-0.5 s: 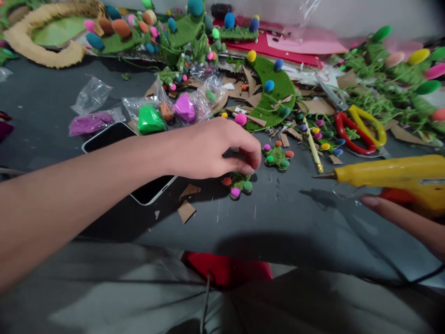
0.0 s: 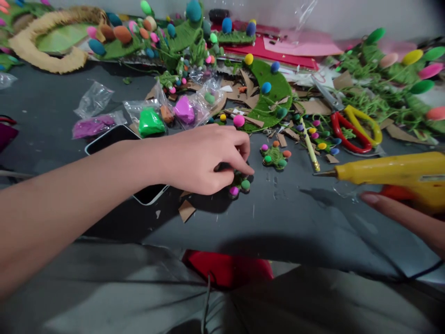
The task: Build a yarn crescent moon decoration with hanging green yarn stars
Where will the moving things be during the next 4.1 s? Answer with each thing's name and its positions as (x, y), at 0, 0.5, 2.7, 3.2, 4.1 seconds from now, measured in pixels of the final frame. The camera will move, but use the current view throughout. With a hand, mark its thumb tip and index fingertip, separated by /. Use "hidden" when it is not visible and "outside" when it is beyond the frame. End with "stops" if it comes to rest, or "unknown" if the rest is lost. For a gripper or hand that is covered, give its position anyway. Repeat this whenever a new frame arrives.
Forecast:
yellow hot glue gun: hidden (406, 175) (422, 187) stops
left hand: (232, 172)/(252, 180) (225, 175)/(256, 172) (251, 212)/(255, 149) (119, 90)/(136, 90) (175, 124)/(190, 114)

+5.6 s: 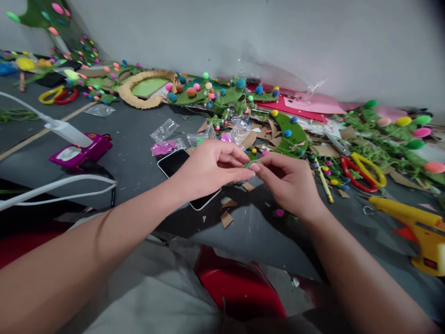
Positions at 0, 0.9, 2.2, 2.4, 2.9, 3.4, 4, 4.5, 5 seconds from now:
left hand: (258, 176)/(253, 165) (258, 174)/(251, 162) (260, 182)/(255, 152) (262, 187)/(255, 148) (260, 182)/(254, 150) (258, 183)/(256, 147) (258, 175)/(254, 155) (261, 172)/(251, 146) (258, 163)/(250, 154)
right hand: (249, 168)/(254, 174) (269, 149)/(270, 157) (267, 153)/(267, 151) (248, 170)/(249, 155) (265, 153)/(266, 149) (262, 155)/(264, 158) (261, 156)/(264, 157) (246, 175)/(245, 157) (249, 174)/(255, 171)

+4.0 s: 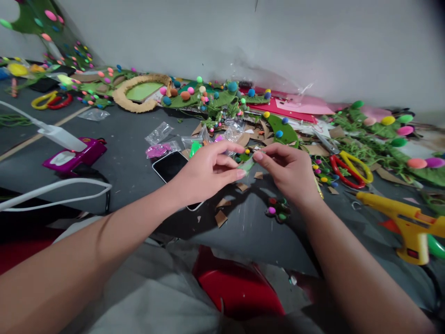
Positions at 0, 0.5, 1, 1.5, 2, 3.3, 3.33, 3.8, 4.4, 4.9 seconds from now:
left hand: (249, 174)/(246, 155) (251, 171)/(242, 147) (248, 162)/(242, 155) (242, 163)/(237, 151) (245, 167)/(243, 149) (244, 166)/(242, 152) (245, 166)/(242, 152) (246, 172)/(248, 160) (246, 171)/(239, 158) (251, 172)/(241, 152)
right hand: (251, 156)/(255, 157) (239, 174)/(237, 157) (241, 174)/(246, 171) (247, 167)/(253, 170) (247, 167)/(241, 156) (255, 157)/(255, 154) (256, 156)/(257, 153) (244, 172)/(243, 157) (255, 156)/(257, 158) (239, 168)/(237, 161)

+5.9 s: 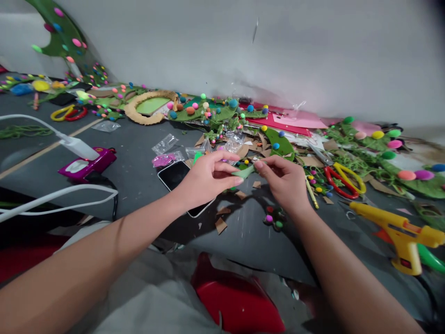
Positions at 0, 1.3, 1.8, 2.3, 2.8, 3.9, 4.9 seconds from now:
left hand: (245, 182)/(240, 163) (248, 181)/(237, 160) (237, 169)/(232, 161) (240, 175)/(237, 161) (243, 186)/(239, 173) (241, 179)/(239, 166) (245, 184)/(242, 167)
right hand: (255, 163)/(255, 166) (240, 181)/(241, 175) (260, 161)/(263, 164) (237, 185)/(244, 184) (241, 178)/(246, 179) (255, 163)/(259, 167) (253, 164)/(258, 164)

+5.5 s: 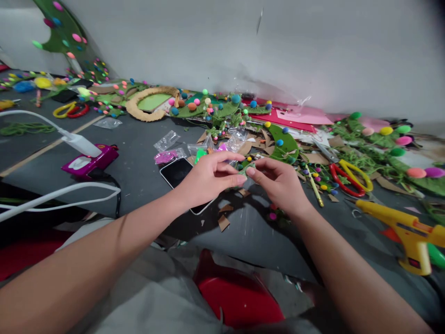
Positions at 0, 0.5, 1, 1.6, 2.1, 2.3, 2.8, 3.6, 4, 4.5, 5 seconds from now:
left hand: (249, 180)/(245, 161) (249, 181)/(244, 161) (249, 186)/(245, 162) (248, 188)/(245, 159) (248, 185)/(246, 163) (247, 190)/(244, 159) (248, 182)/(244, 161) (248, 187)/(243, 159) (249, 180)/(244, 156) (251, 182)/(245, 157) (248, 186)/(243, 159)
right hand: (246, 171)/(251, 172) (241, 176)/(242, 171) (255, 164)/(256, 156) (257, 163)/(258, 155) (255, 163)/(259, 165) (252, 169)/(255, 159) (259, 161)/(261, 160) (257, 164)/(257, 155) (251, 168)/(254, 167) (241, 177)/(240, 168) (257, 163)/(258, 156)

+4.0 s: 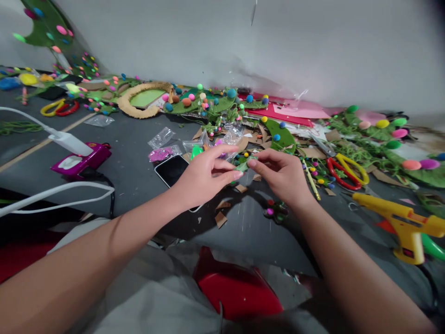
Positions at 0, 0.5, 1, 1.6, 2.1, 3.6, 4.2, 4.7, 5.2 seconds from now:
right hand: (247, 163)/(251, 162) (237, 173)/(236, 164) (253, 158)/(254, 151) (254, 159)/(254, 150) (254, 158)/(257, 156) (254, 159)/(256, 158) (246, 166)/(247, 163) (237, 176)/(236, 162) (248, 165)/(250, 160)

